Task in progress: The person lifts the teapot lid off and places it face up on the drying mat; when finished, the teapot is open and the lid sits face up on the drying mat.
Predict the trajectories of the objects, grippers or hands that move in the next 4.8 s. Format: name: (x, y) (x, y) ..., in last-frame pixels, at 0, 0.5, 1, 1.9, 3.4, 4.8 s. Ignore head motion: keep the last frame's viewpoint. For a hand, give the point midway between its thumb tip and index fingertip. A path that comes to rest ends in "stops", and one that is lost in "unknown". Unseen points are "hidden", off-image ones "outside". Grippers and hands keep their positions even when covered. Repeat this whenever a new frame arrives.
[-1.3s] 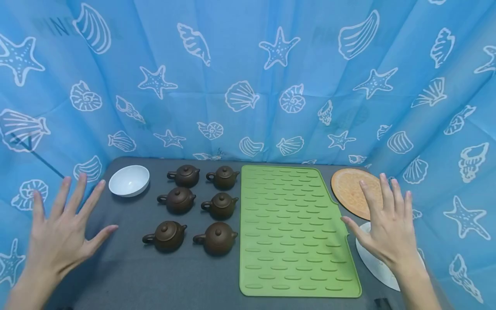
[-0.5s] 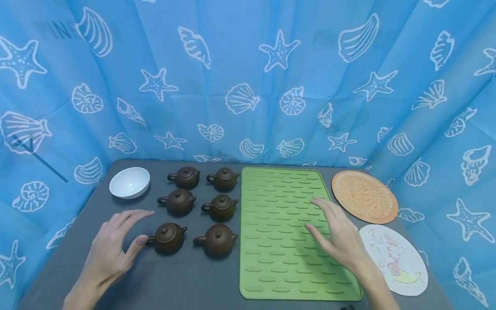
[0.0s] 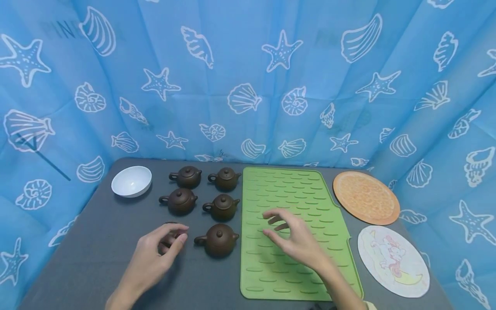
brown clay teapot lid: (220, 234) (220, 234) (218, 233) (246, 220) (255, 240) (255, 242)
left hand: (192, 231) (205, 237) (206, 238) (207, 238) (207, 238) (211, 202)
right hand: (267, 224) (226, 234) (221, 234) (251, 213) (258, 243) (226, 200)

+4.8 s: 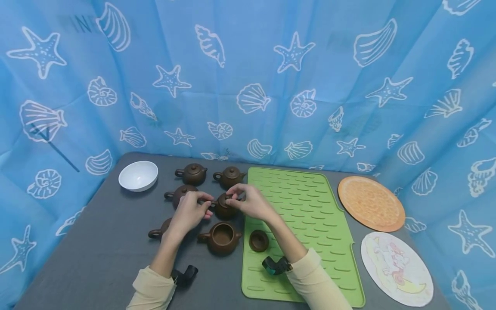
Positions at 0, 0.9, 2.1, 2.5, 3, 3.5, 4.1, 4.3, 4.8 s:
brown clay teapot lid: (226, 200) (251, 204) (281, 243) stops
brown clay teapot lid: (232, 172) (232, 172) (232, 172) (232, 172) (232, 172) (232, 172) (231, 173) (231, 173) (244, 176)
left hand: (216, 200) (216, 201) (216, 202) (216, 201) (216, 196) (221, 176) stops
right hand: (231, 199) (257, 205) (285, 245) (284, 248) (282, 225) (248, 183) (235, 171) (235, 171) (251, 175)

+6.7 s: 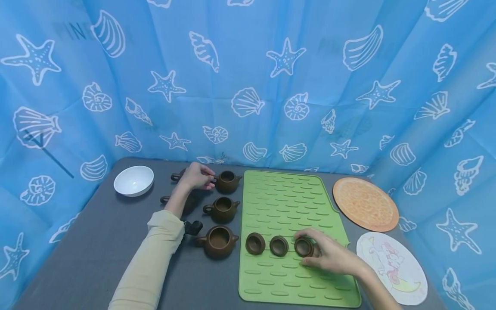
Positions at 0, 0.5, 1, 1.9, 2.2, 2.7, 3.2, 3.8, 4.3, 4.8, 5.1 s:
brown clay teapot lid: (189, 173) (189, 173) (189, 173) (189, 173) (189, 173) (187, 173) (190, 171) (226, 178) (255, 201) (256, 216) (254, 218)
left hand: (218, 176) (201, 172) (179, 171) stops
right hand: (302, 248) (293, 230) (267, 219) (207, 175) (199, 171) (193, 172) (195, 169) (230, 172) (255, 201) (258, 219) (257, 219)

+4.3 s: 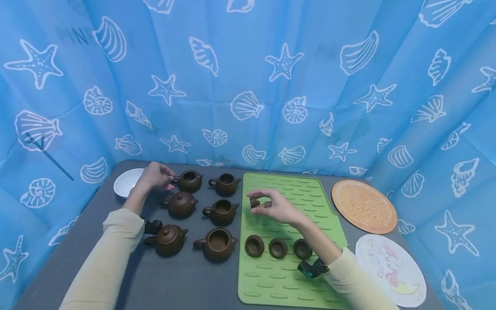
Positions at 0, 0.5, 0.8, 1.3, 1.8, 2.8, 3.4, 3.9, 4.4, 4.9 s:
brown clay teapot lid: (254, 202) (255, 218) stops
brown clay teapot lid: (181, 199) (181, 199) (181, 199) (181, 199) (181, 199) (181, 199) (179, 199) (198, 197) (243, 202) (267, 210)
left hand: (178, 177) (178, 177) (177, 177) (175, 178) (173, 183) (169, 200) stops
right hand: (254, 203) (257, 221) (256, 221) (255, 221) (252, 208) (188, 195) (183, 195) (205, 194) (247, 196) (270, 209)

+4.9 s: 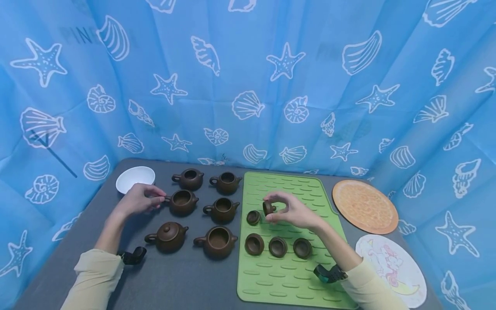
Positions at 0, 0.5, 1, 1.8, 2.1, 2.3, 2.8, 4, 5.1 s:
brown clay teapot lid: (267, 209) (276, 217) stops
brown clay teapot lid: (167, 232) (167, 232) (167, 232) (167, 232) (167, 232) (167, 232) (167, 232) (174, 232) (278, 212)
left hand: (170, 198) (169, 198) (170, 198) (164, 203) (160, 209) (159, 217) (157, 236) stops
right hand: (271, 208) (281, 215) (278, 220) (268, 213) (252, 218) (236, 224) (190, 226) (181, 230) (280, 211)

